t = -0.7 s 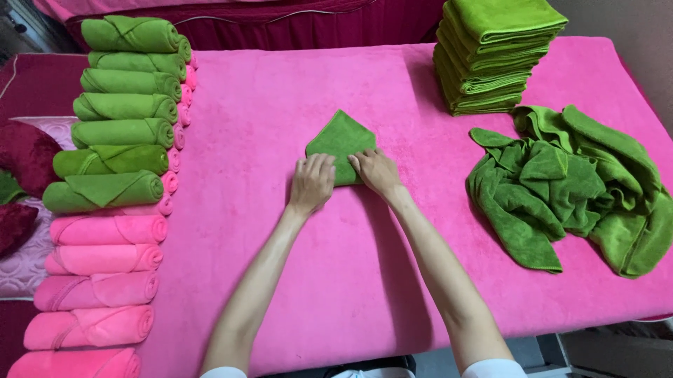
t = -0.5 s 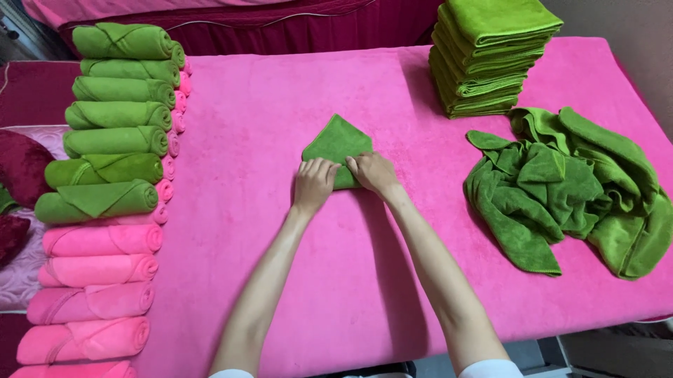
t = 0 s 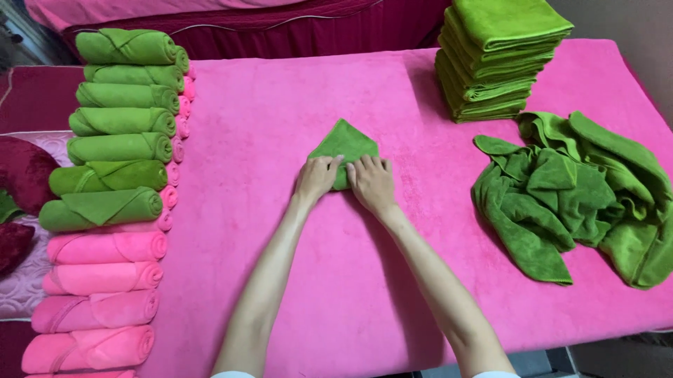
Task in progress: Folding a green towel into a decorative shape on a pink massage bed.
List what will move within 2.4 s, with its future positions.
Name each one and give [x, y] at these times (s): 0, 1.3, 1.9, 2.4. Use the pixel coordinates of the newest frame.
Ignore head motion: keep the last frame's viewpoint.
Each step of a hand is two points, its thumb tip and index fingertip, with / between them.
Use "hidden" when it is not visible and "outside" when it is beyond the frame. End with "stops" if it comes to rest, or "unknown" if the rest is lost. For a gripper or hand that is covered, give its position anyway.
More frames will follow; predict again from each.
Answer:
green towel with pointed tip: [343, 158] [338, 153] [345, 148] [341, 143]
left hand: [340, 157]/[334, 173] [326, 149]/[319, 157] [332, 139]/[327, 152] [328, 133]/[328, 143]
right hand: [347, 167]/[356, 171] [351, 148]/[358, 157] [358, 139]/[365, 148] [348, 141]/[353, 145]

